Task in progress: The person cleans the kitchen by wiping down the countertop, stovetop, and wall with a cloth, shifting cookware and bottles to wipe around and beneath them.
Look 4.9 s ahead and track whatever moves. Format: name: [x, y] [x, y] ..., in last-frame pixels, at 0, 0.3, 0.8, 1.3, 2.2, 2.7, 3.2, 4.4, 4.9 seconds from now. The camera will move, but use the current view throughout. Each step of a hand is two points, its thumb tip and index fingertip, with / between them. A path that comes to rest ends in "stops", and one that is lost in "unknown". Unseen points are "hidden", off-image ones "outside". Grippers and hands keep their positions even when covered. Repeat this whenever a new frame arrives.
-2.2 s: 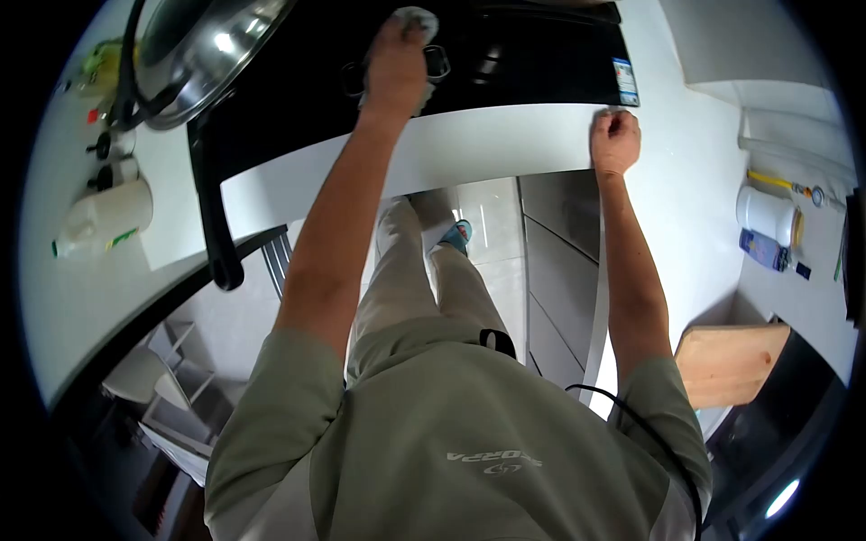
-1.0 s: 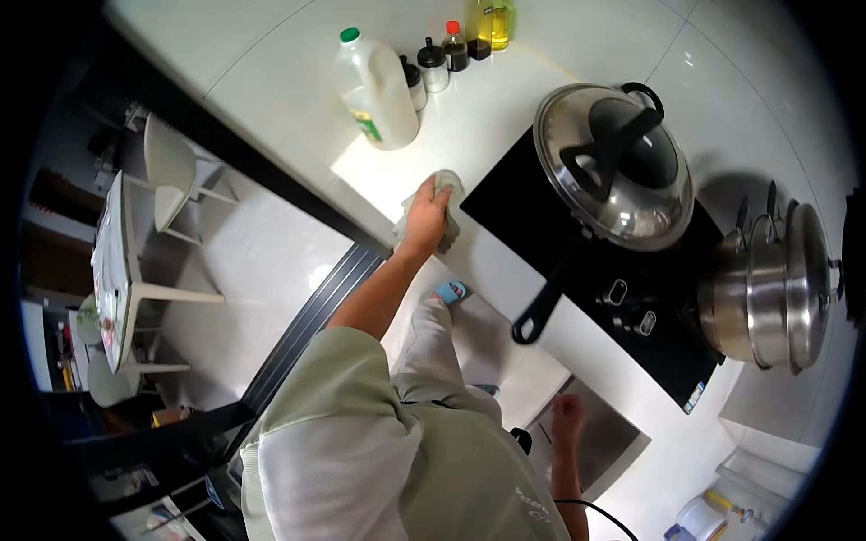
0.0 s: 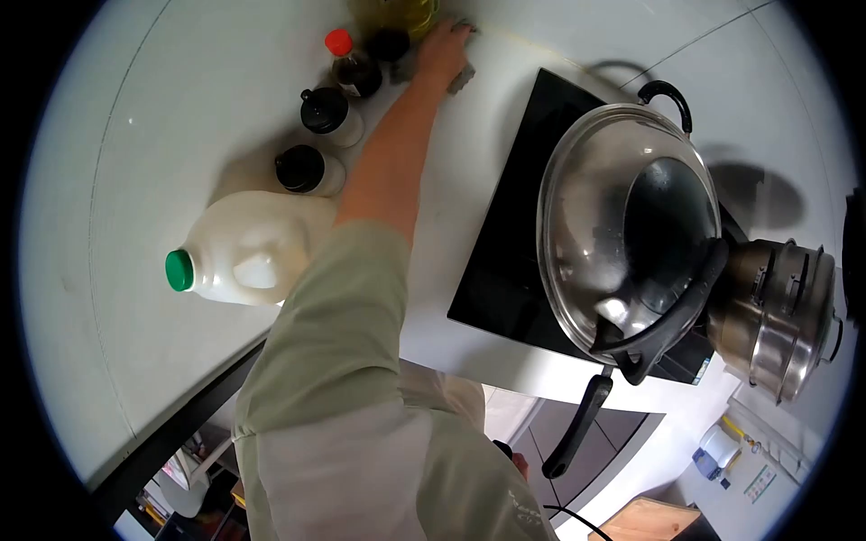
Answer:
pale green cleaning cloth: [455, 70] [481, 63] [375, 324] [292, 285] [448, 319] [264, 309] hidden hidden hidden
left hand: [454, 45]/[469, 30] [471, 69]/[499, 64] [404, 331]/[428, 331] [317, 296]/[313, 281] [267, 395]/[270, 384] [181, 396]/[176, 381] [120, 419]/[110, 400] [116, 431]/[107, 436] unknown
right hand: [507, 451]/[507, 454] [499, 455]/[500, 452] [515, 458]/[516, 456] [514, 465]/[517, 462] [443, 336]/[468, 320] [254, 301]/[269, 284] unknown

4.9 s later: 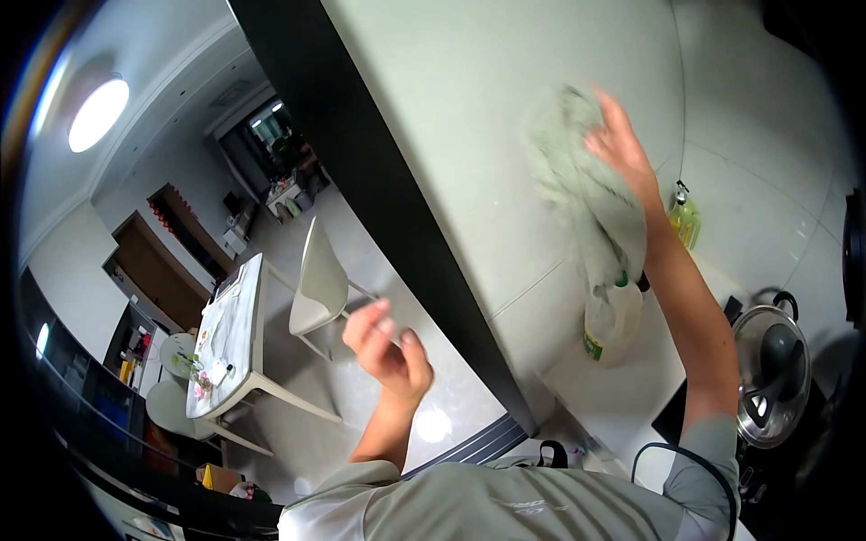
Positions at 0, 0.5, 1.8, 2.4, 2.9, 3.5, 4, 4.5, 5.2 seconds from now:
pale green cleaning cloth: [579, 176] [488, 127] outside [547, 152] [494, 249] [559, 337] [586, 194] [658, 124] [610, 95]
left hand: [400, 329]/[378, 319] [408, 274]/[446, 225] [446, 189]/[474, 136] [493, 377]/[520, 375] [449, 375]/[465, 377] [462, 410]/[474, 411] [545, 409]/[563, 405] [603, 351]/[617, 344] [605, 360]/[608, 361]
right hand: [580, 135]/[566, 94] [500, 140]/[471, 110] outside [535, 184]/[511, 174] [487, 275]/[480, 266] [543, 344]/[565, 335] [578, 216]/[582, 183] [654, 135]/[658, 111] [575, 120]/[565, 95]

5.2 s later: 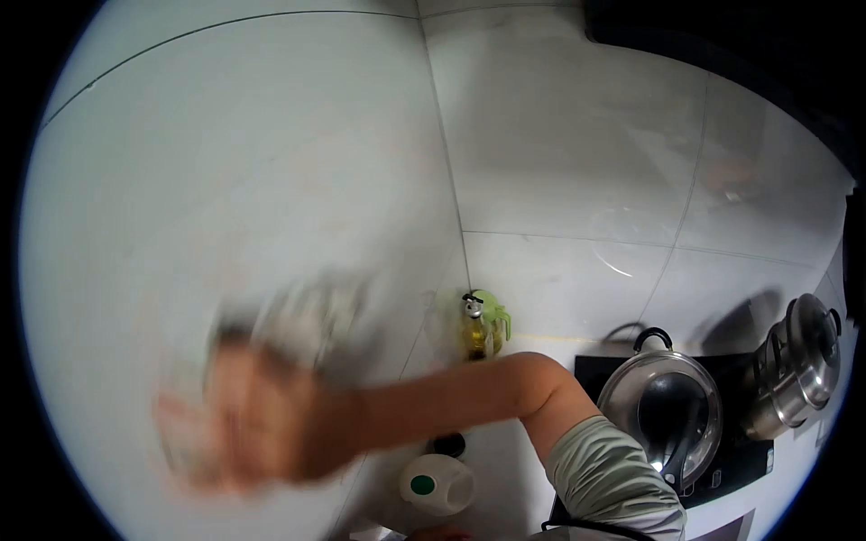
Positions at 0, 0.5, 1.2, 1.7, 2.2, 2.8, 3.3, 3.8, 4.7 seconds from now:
pale green cleaning cloth: [277, 338] [342, 73] [492, 87] [578, 83] [694, 161] [554, 179] [657, 214] [744, 253] [710, 289]
left hand: outside/[462, 537] outside/[463, 531] [492, 482]/[507, 465] [523, 171]/[507, 159] [514, 167]/[513, 133] [480, 177]/[488, 140] [481, 175]/[506, 134] [489, 179]/[509, 138] [484, 183]/[513, 144]
right hand: [223, 462]/[179, 442] [297, 89]/[304, 52] [471, 111]/[452, 93] [580, 106]/[559, 83] [693, 168]/[705, 147] [539, 164]/[531, 150] [654, 231]/[642, 216] [749, 253]/[759, 248] [723, 287]/[719, 275]

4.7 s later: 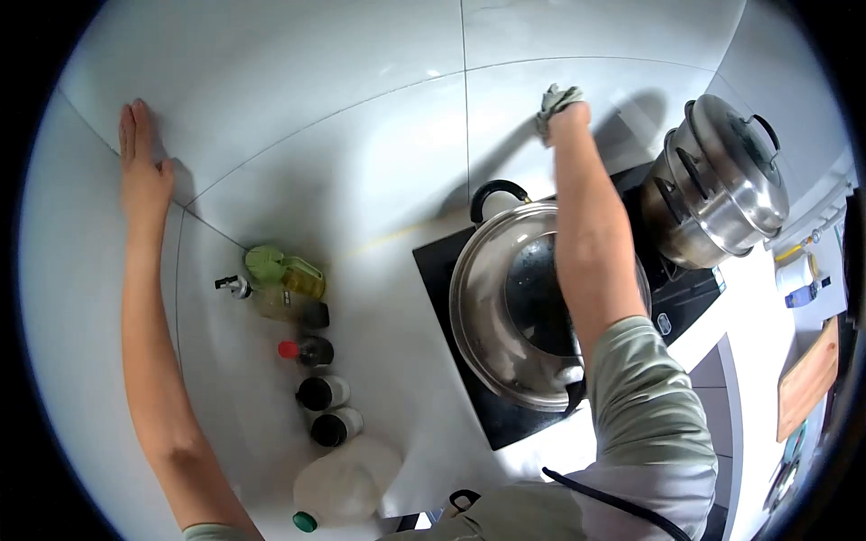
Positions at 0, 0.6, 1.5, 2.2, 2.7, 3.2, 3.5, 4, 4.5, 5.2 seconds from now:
pale green cleaning cloth: [558, 105] [541, 126] [459, 108] [426, 51] [433, 161] [404, 157] [442, 173] [420, 195] stops
left hand: [153, 156]/[142, 97] [152, 154]/[139, 94] [163, 179]/[159, 125] [166, 186]/[154, 132] [168, 183]/[155, 130] [181, 164]/[165, 120] [193, 169]/[193, 120] [392, 177]/[418, 150] [368, 184]/[396, 150] [370, 189]/[400, 158]
right hand: [576, 98]/[564, 87] [555, 110]/[562, 116] [447, 99]/[476, 91] [376, 31]/outside [401, 155]/[431, 155] [389, 151]/[425, 141] [437, 157]/[465, 162] [400, 183]/[428, 186] unknown

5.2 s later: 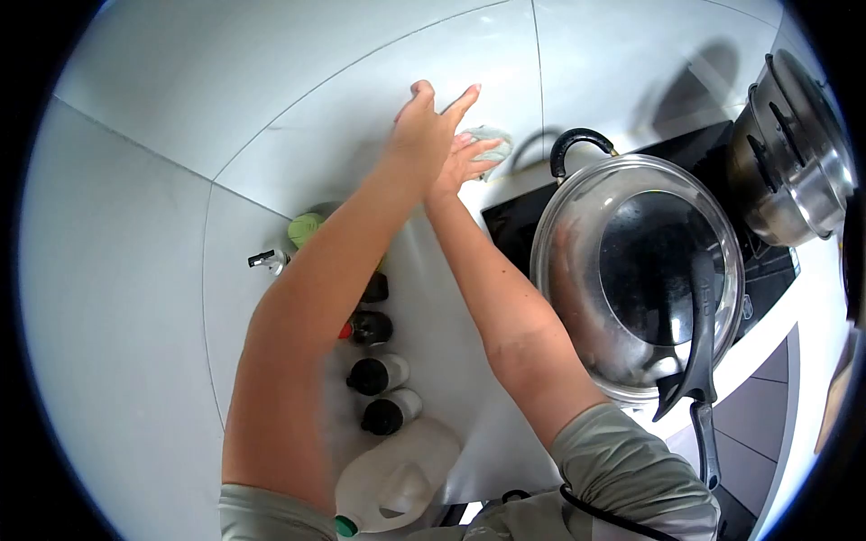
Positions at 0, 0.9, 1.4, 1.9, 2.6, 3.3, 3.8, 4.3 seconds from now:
pale green cleaning cloth: [487, 149] [408, 63] [511, 155] [393, 187] [329, 99] [370, 172] [400, 229] [428, 279]
left hand: [429, 141]/[462, 103] [252, 167]/[299, 122] [251, 168]/[304, 130] [250, 178]/[301, 130] [264, 198]/[278, 156] [286, 228]/[292, 213] unknown
right hand: [465, 134]/[499, 144] [327, 24]/outside [512, 149]/[533, 149] [424, 180]/[437, 193] [318, 137]/[285, 122] [361, 203]/[339, 204] unknown

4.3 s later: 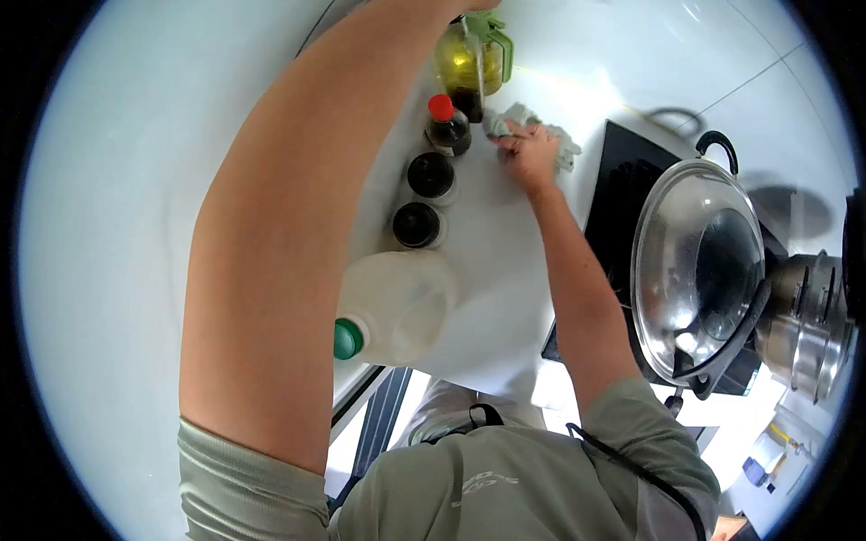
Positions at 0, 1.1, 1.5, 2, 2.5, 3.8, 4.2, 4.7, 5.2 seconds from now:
pale green cleaning cloth: [533, 133] [576, 108] [568, 103] [542, 95] [531, 93] [538, 118] [537, 122] [539, 125] [542, 131]
left hand: outside [504, 44]/[507, 44] [498, 22]/[505, 24] [502, 9]/[503, 9] [504, 7]/[507, 8] [512, 16]/[508, 15] [512, 18]/[508, 18] [512, 23]/[510, 22] [519, 33]/[522, 26]
right hand: [504, 161]/[491, 150] [556, 120]/[560, 99] [544, 103]/[542, 88] [505, 94]/[499, 85] [494, 103]/[482, 96] [490, 122]/[481, 107] [490, 123]/[482, 109] [493, 124]/[483, 110] [498, 125]/[486, 114]

